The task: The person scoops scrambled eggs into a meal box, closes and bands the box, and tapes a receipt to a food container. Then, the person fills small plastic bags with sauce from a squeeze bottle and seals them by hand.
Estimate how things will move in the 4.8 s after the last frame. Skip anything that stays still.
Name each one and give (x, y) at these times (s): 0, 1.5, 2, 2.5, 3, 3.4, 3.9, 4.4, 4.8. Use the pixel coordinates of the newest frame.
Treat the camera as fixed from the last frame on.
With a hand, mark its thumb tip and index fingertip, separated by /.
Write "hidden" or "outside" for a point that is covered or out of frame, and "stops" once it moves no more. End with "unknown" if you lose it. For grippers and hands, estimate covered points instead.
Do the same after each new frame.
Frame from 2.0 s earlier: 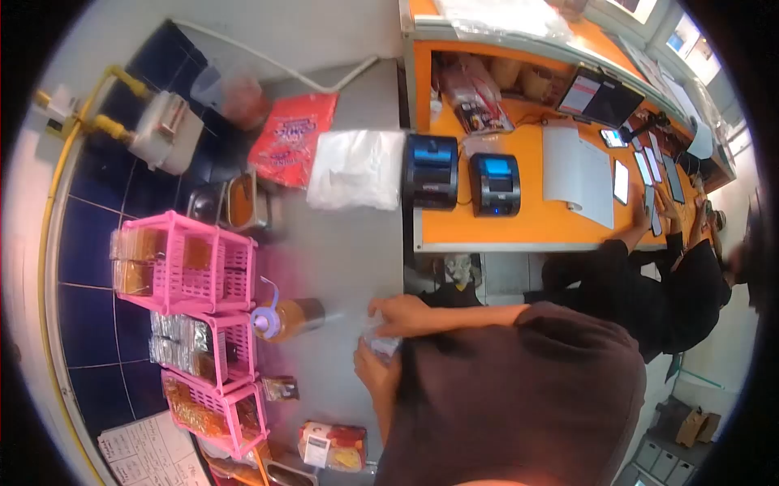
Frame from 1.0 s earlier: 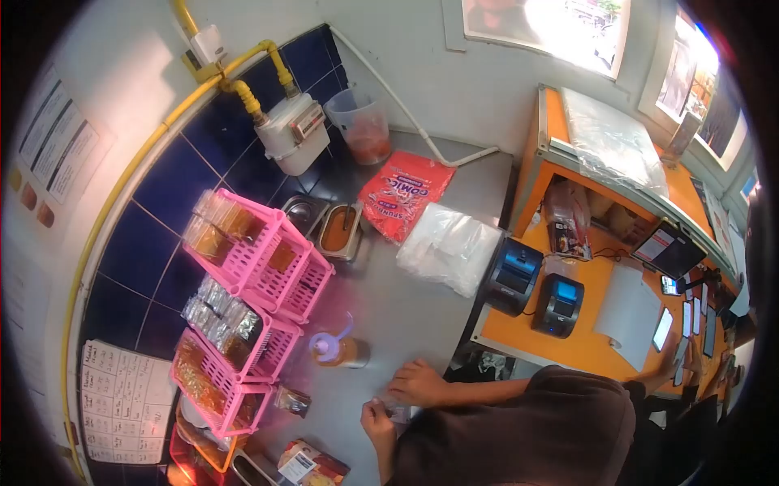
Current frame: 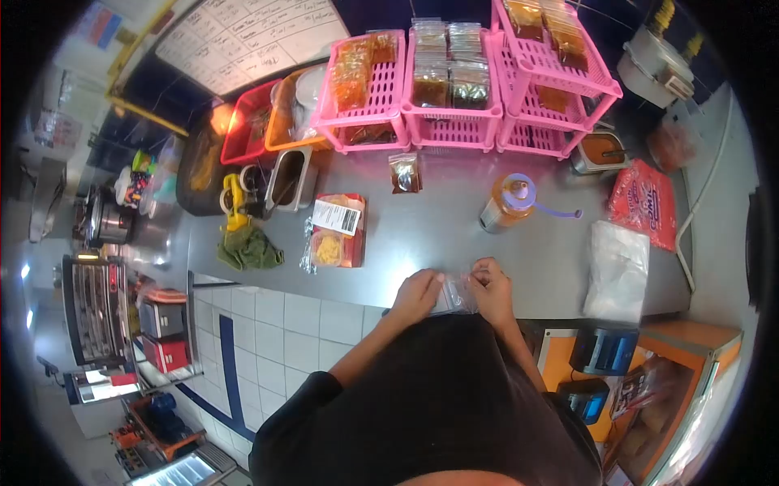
clear printed plastic wrapper: (454, 293) (420, 265) (383, 210) (417, 266) (412, 281) (365, 268) (361, 283) (415, 203) (456, 154)
stack of small clear zip bags: hidden hidden hidden hidden hidden (411, 215) (347, 169) stops
small clear zip bag: hidden (475, 263) (485, 267) (468, 262) (449, 255) (432, 249) (432, 249) hidden hidden
left hand: (442, 277)/(436, 284) (411, 260)/(406, 259) (374, 206)/(368, 213) (412, 259)/(404, 253) (407, 276)/(400, 266) (347, 274)/(351, 285) (344, 288)/(349, 283) (399, 215)/(407, 206) (447, 168)/(452, 168)
right hand: (466, 276)/(467, 274) (479, 256)/(476, 262) (490, 262)/(491, 257) (444, 257)/(440, 249) (419, 283)/(420, 271) (415, 209)/(416, 209) (364, 159)/(375, 153) (446, 305)/(441, 310) (482, 332)/(484, 326)

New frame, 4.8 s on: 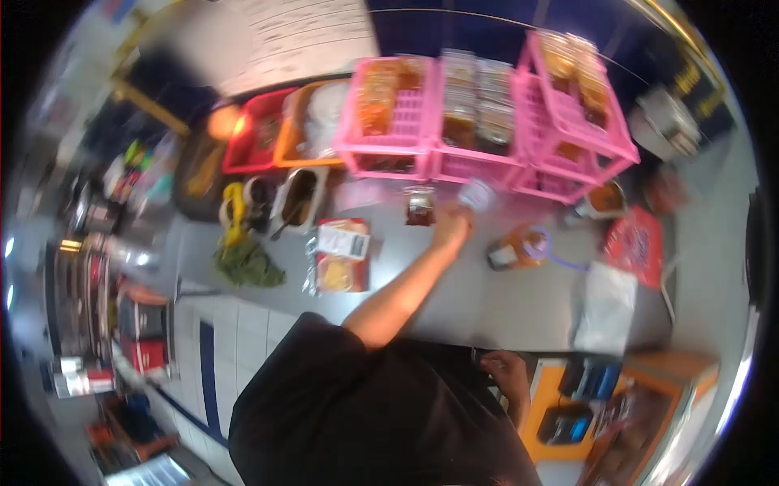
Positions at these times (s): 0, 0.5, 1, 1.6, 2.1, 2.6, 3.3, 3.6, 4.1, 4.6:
clear printed plastic wrapper: (476, 196) (207, 233) (438, 352) hidden hidden hidden hidden hidden hidden hidden
small clear zip bag: hidden hidden hidden (431, 395) (378, 392) (391, 403) (367, 367) (362, 346) (400, 336) (448, 326)
left hand: (466, 209)/(470, 208) (213, 256)/(214, 252) (424, 360)/(436, 338) (419, 384)/(411, 386) (368, 394)/(367, 388) (385, 404)/(384, 399) (356, 364)/(353, 338) (351, 333)/(345, 314) (396, 331)/(401, 339) (441, 329)/(435, 330)
right hand: (485, 363)/(487, 357) (461, 312)/(464, 308) (442, 351)/(435, 341) (473, 383)/(471, 383) (479, 361)/(481, 369) (462, 365)/(466, 361) (375, 363)/(376, 335) (369, 342)/(377, 315) (398, 338)/(414, 313) (456, 329)/(460, 323)

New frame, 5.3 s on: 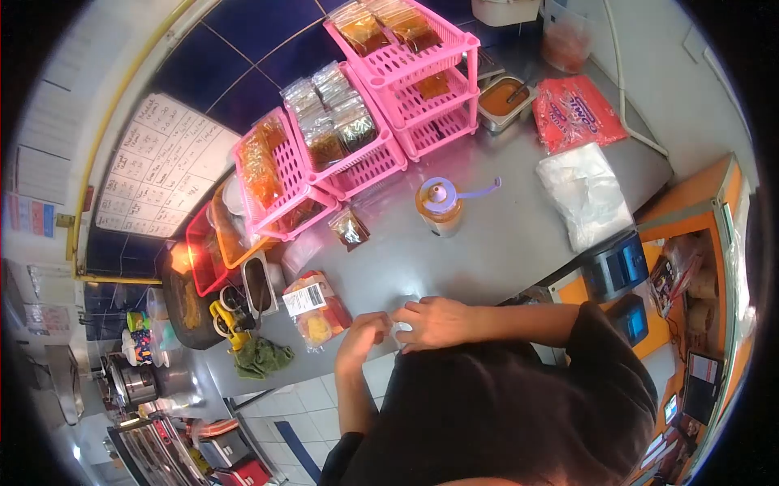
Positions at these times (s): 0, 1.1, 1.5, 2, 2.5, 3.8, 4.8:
sauce squeeze bottle with purple cap: (441, 205) (441, 205) (441, 205) (435, 202) (434, 206) (458, 217) (455, 235)
small clear zip bag: (397, 328) (417, 314) (420, 324) (396, 305) (397, 308) (366, 308) (353, 306)
left hand: (383, 323)/(387, 331) (427, 321)/(407, 295) (437, 330)/(421, 305) (384, 300)/(399, 289) (383, 300)/(402, 290) (349, 298)/(368, 285) (333, 303)/(350, 283)
right hand: (411, 353)/(404, 335) (414, 296)/(407, 308) (422, 317)/(423, 330) (420, 227)/(443, 185) (424, 225)/(439, 181) (489, 195)/(487, 185) (478, 205)/(453, 203)

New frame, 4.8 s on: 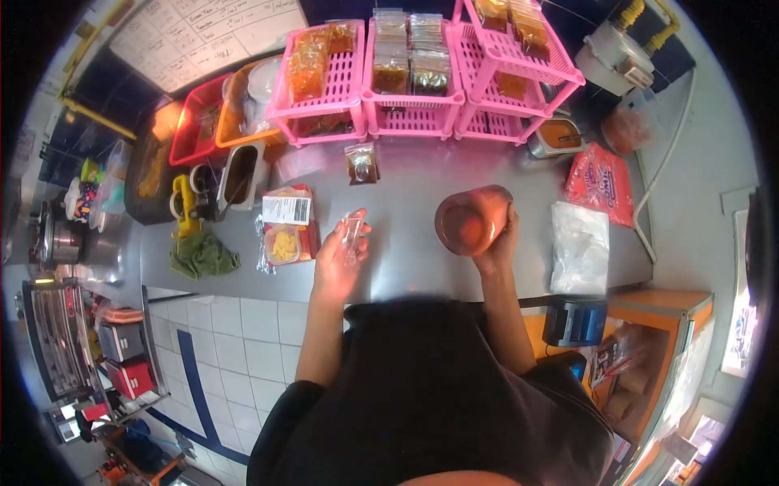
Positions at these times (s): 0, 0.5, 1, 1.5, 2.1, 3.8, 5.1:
sauce squeeze bottle with purple cap: (473, 219) (465, 219) (470, 209) (480, 190) (480, 191) (487, 201) (510, 178)
small clear zip bag: (352, 237) (351, 241) (349, 240) (365, 236) (375, 240) (395, 243) (429, 272)
left hand: (335, 223)/(358, 212) (336, 225)/(355, 218) (340, 221)/(360, 217) (356, 220)/(372, 215) (370, 226)/(384, 221) (397, 253)/(407, 237) (425, 241)/(456, 245)
right hand: (514, 203)/(490, 190) (505, 204)/(481, 192) (508, 208)/(510, 200) (475, 197)/(503, 165) (468, 206)/(489, 169) (477, 209)/(485, 172) (499, 208)/(473, 205)

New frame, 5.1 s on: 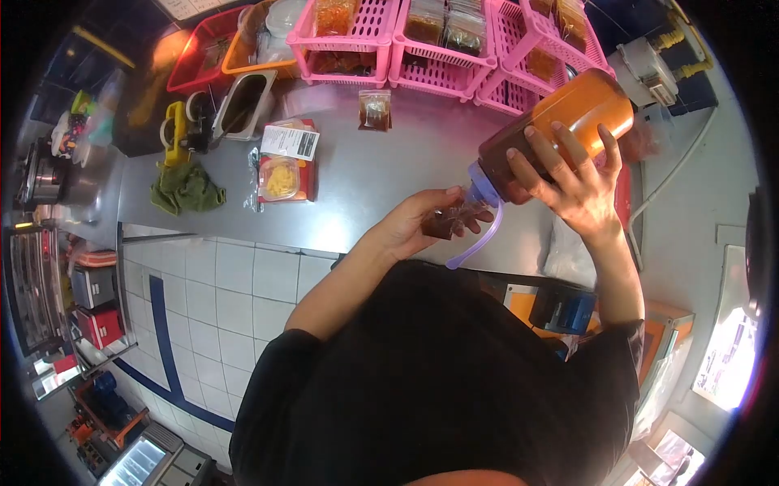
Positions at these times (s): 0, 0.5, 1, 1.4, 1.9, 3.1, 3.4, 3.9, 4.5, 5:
sauce squeeze bottle with purple cap: (550, 137) (552, 139) (537, 149) (502, 159) (512, 154) stops
small clear zip bag: (448, 220) (447, 216) (439, 211) (407, 187) (408, 194) (438, 177) (417, 202) (374, 110) stops
left hand: (451, 185)/(479, 197) (452, 182)/(479, 196) (439, 175)/(467, 192) (395, 163)/(423, 171) (393, 164)/(429, 169) (402, 202)/(400, 195) (390, 179)/(390, 180) (362, 97)/(355, 95) (325, 96)/(313, 94) (339, 78)/(332, 76)
right hand: (534, 165)/(515, 153) (534, 166)/(516, 151) (525, 167)/(516, 145) (489, 168)/(518, 156) (431, 184)/(427, 144) (420, 188)/(410, 133) (442, 197)/(445, 147) (461, 217)/(463, 201) (450, 201)/(451, 184) (434, 206)/(435, 191)

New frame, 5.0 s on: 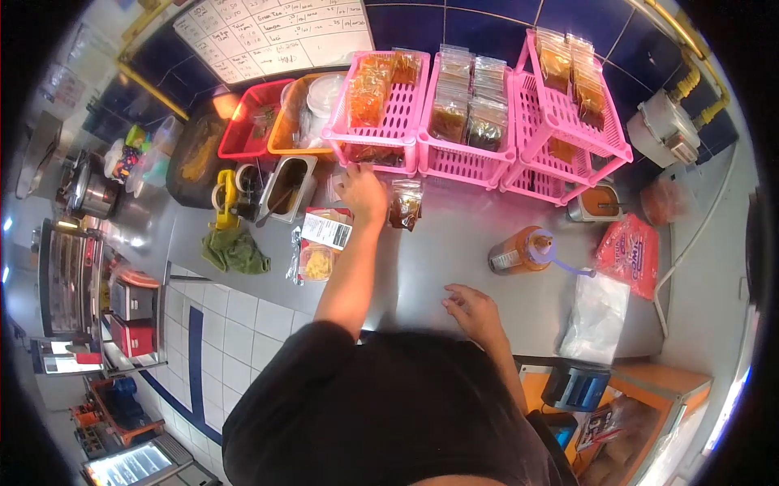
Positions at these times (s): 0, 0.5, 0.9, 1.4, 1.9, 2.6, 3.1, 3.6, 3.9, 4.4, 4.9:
sauce squeeze bottle with purple cap: (521, 252) (521, 252) (521, 252) (521, 252) (521, 252) (521, 252) (521, 252) (521, 252) (521, 252) (507, 264) (506, 269)
small clear zip bag: (341, 185) (372, 289) (281, 324) (215, 362) (267, 350) (394, 344) (439, 315) (430, 317) (415, 279) (392, 283) (402, 288)
left hand: (371, 174)/(365, 171) (339, 282)/(346, 277) (240, 345)/(238, 345) (211, 372)/(220, 372) (266, 356)/(267, 356) (382, 331)/(385, 329) (445, 331)/(445, 296) (438, 327)/(441, 296) (414, 284)/(421, 271) (387, 267)/(408, 262) (398, 273)/(419, 268)
right hand: (448, 302)/(450, 288) (390, 279)/(379, 271) (281, 322)/(277, 312) (222, 363)/(214, 349) (262, 346)/(259, 340) (384, 340)/(390, 338) (454, 293)/(431, 308) (443, 304)/(430, 317) (508, 271)/(547, 265) (494, 265)/(530, 249) (485, 282)/(526, 263)

